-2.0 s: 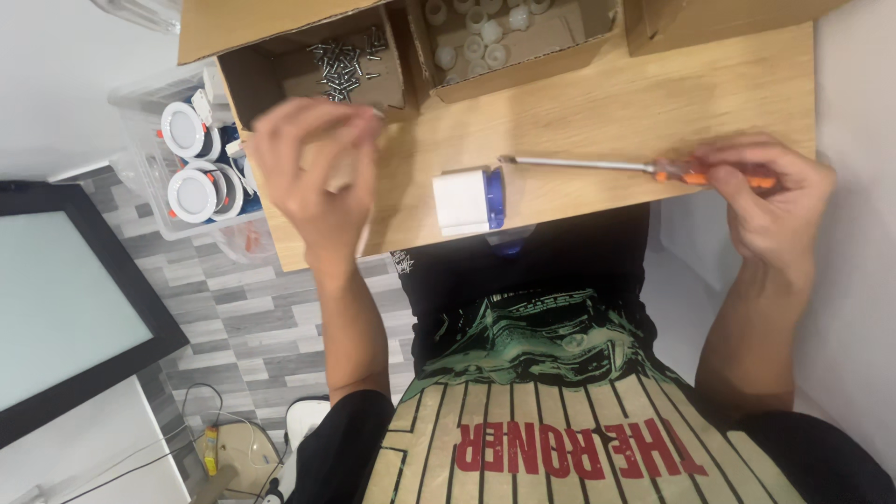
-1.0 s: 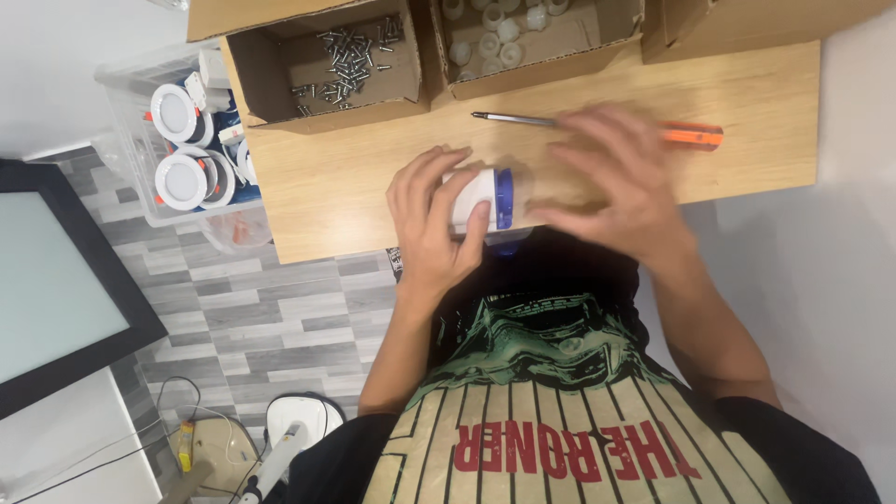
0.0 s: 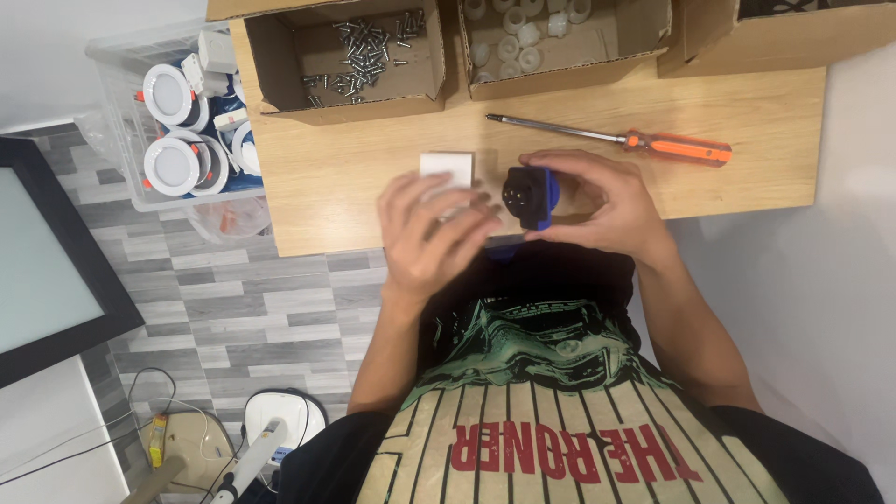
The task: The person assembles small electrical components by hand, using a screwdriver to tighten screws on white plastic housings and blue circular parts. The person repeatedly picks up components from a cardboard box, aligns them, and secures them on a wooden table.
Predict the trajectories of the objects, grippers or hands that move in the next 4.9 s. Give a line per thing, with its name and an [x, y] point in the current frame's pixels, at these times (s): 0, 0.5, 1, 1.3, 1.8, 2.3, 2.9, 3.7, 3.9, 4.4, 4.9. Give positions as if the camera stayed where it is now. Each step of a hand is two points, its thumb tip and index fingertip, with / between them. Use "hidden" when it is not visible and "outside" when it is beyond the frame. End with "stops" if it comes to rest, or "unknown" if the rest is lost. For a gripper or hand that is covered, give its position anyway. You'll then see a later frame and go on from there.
orange-handled screwdriver: [613, 139] [613, 139] [613, 139] [613, 139] [613, 139] [613, 139] [613, 139] [613, 139] [608, 137] [632, 222] [596, 236]
blue socket with flip lid and black back: [532, 196] [539, 204] [549, 197] [552, 200] [541, 208] [546, 198] [562, 200] [537, 206] [539, 185] [540, 170] [541, 170]
left hand: [497, 219]/[483, 209] [528, 240]/[529, 234] [535, 234]/[538, 225] [538, 228]/[535, 217] [693, 185]/[673, 175] outside [579, 216]/[580, 205] [502, 184]/[549, 167] [508, 165]/[546, 141] [516, 149]/[553, 128] [509, 145]/[556, 135]
right hand: [523, 236]/[531, 162] [529, 240]/[538, 172] [536, 232]/[547, 162] [536, 243]/[551, 169] [543, 227]/[547, 179] [534, 231]/[545, 164] [537, 243]/[565, 163] [588, 198]/[592, 146] [590, 154]/[599, 124] [636, 241]/[624, 206] [606, 255]/[589, 224]

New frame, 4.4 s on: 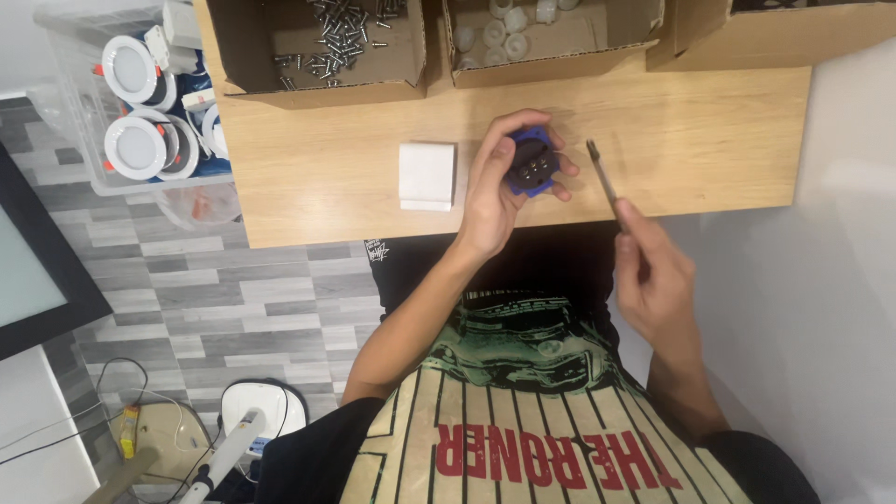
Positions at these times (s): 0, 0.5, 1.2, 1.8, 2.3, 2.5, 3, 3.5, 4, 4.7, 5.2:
orange-handled screwdriver: [622, 217] [585, 230] [577, 233] [577, 232] [575, 234] [580, 231] [576, 235] [571, 243] [564, 246] [658, 210] [632, 160]
blue socket with flip lid and black back: [531, 162] [532, 162] [528, 176] [530, 173] [534, 173] [531, 169] [531, 170] [540, 173] [545, 178] [516, 197] [493, 240]
left hand: [507, 139]/[545, 118] [500, 135]/[548, 125] [479, 145]/[540, 145] [488, 152]/[543, 147] [493, 150]/[544, 145] [488, 145]/[542, 139] [492, 147]/[543, 144] [503, 152]/[550, 145] [511, 152]/[560, 153] [483, 175]/[524, 166] [460, 236]/[508, 205]
right hand: [626, 236]/[615, 201] [594, 249]/[578, 218] [587, 252]/[573, 224] [587, 246]/[572, 222] [582, 250]/[569, 221] [594, 250]/[577, 225] [588, 250]/[569, 226] [581, 261]/[564, 234] [568, 266]/[558, 235] [661, 222]/[646, 198] [647, 158]/[607, 148]

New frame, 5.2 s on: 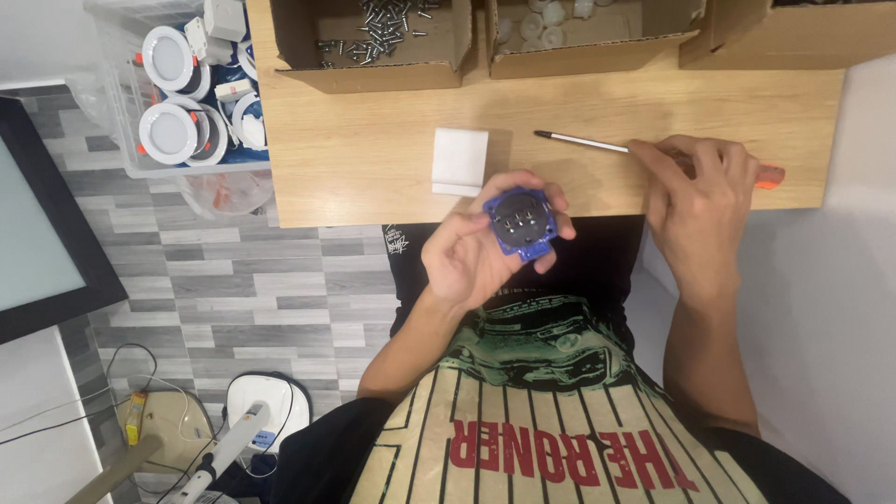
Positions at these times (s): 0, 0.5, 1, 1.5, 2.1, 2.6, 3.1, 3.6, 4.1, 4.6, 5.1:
blue socket with flip lid and black back: [521, 223] [525, 235] [540, 240] [543, 255] [538, 242] [531, 242] [532, 252] [532, 253] [517, 249] [521, 244] [537, 246]
left hand: [489, 218]/[537, 189] [498, 229]/[548, 182] [511, 233]/[561, 193] [515, 265]/[545, 232] [506, 254]/[541, 202] [497, 228]/[545, 196] [507, 226]/[558, 224] [510, 226]/[560, 232] [483, 218]/[538, 218] [490, 223]/[539, 207] [558, 282]/[545, 208]
right hand: [672, 156]/[632, 145] [615, 352]/[606, 340] [616, 381]/[603, 387] [602, 295]/[601, 287] [568, 257]/[575, 227] [527, 270]/[540, 229] [602, 221]/[577, 221] [603, 226]/[586, 228] [510, 278]/[531, 238] [521, 270]/[539, 232] [564, 254]/[565, 209]

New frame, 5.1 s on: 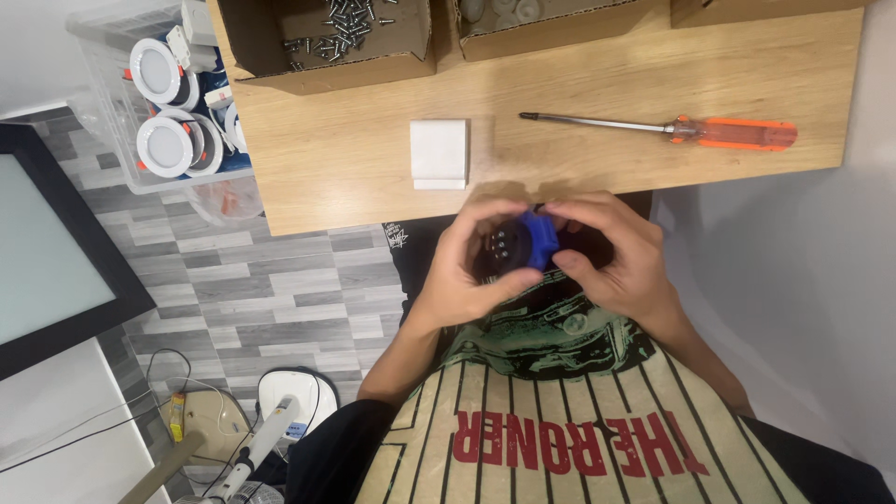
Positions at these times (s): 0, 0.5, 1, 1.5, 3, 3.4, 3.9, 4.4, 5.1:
blue socket with flip lid and black back: [522, 244] [526, 235] [529, 227] stops
left hand: [547, 279]/[529, 203] [557, 274]/[525, 196] [513, 238]/[520, 195] [529, 256]/[513, 206] [526, 253]/[524, 220] [530, 258]/[528, 193] [533, 257]/[514, 193] [543, 264]/[521, 187] [537, 257]/[528, 216]
right hand: [550, 250]/[549, 203] [556, 235]/[554, 205] [551, 239]/[543, 219] [553, 238]/[556, 188] [549, 244]/[548, 189] [546, 251]/[549, 220] [551, 252]/[554, 193] [544, 251]/[546, 221] [545, 241]/[547, 187]

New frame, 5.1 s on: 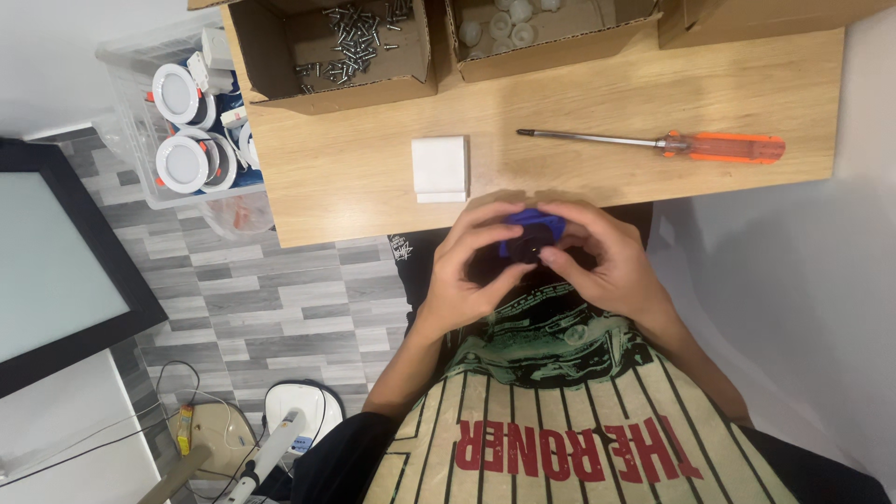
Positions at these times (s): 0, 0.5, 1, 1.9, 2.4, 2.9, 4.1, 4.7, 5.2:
white plastic housing: [440, 168] [440, 168] [440, 168] [440, 168] [437, 171] [488, 253] [454, 308] [455, 338] [491, 346]
blue socket with flip lid and black back: [531, 235] [525, 234] [514, 222] hidden hidden hidden hidden hidden hidden
left hand: [534, 265]/[524, 226] [529, 263]/[513, 197] [523, 251]/[504, 180] [395, 62]/[386, 30] [483, 209]/[432, 134] [496, 310]/[459, 221] [458, 369]/[417, 288] [460, 369]/[460, 305] [505, 382]/[463, 322]
right hand: [542, 251]/[543, 199] [537, 253]/[534, 234] [549, 226]/[561, 178] [545, 196]/[544, 183] [538, 202]/[536, 186] [532, 259]/[525, 211] [486, 321]/[485, 276] [474, 360]/[471, 328] [499, 379]/[502, 315]

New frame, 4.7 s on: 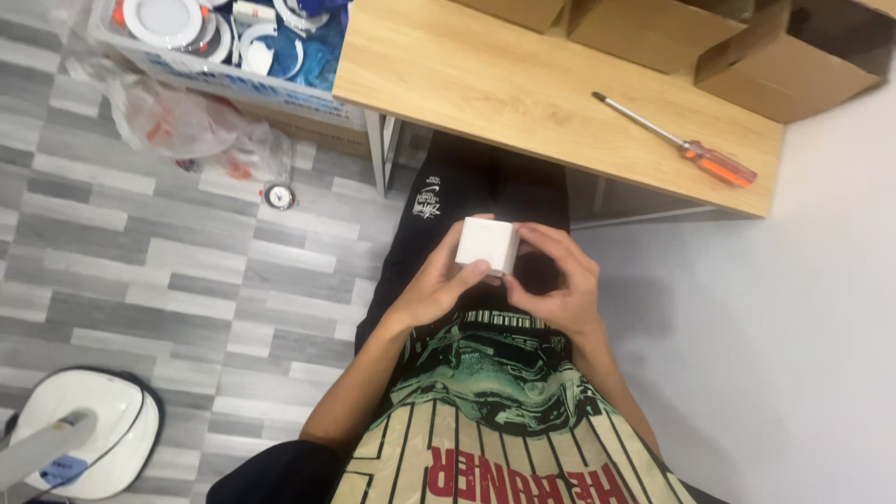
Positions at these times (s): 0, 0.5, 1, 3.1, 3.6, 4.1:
white plastic housing: [486, 248] [520, 270] [536, 273] hidden hidden hidden
left hand: [497, 268]/[498, 220] [520, 308]/[507, 228] [504, 293]/[513, 238] [479, 212]/[471, 187] [387, 183]/[386, 169] [349, 39]/[340, 7]
right hand: [499, 276]/[521, 230] [524, 296]/[542, 236] [529, 305]/[556, 247] unknown

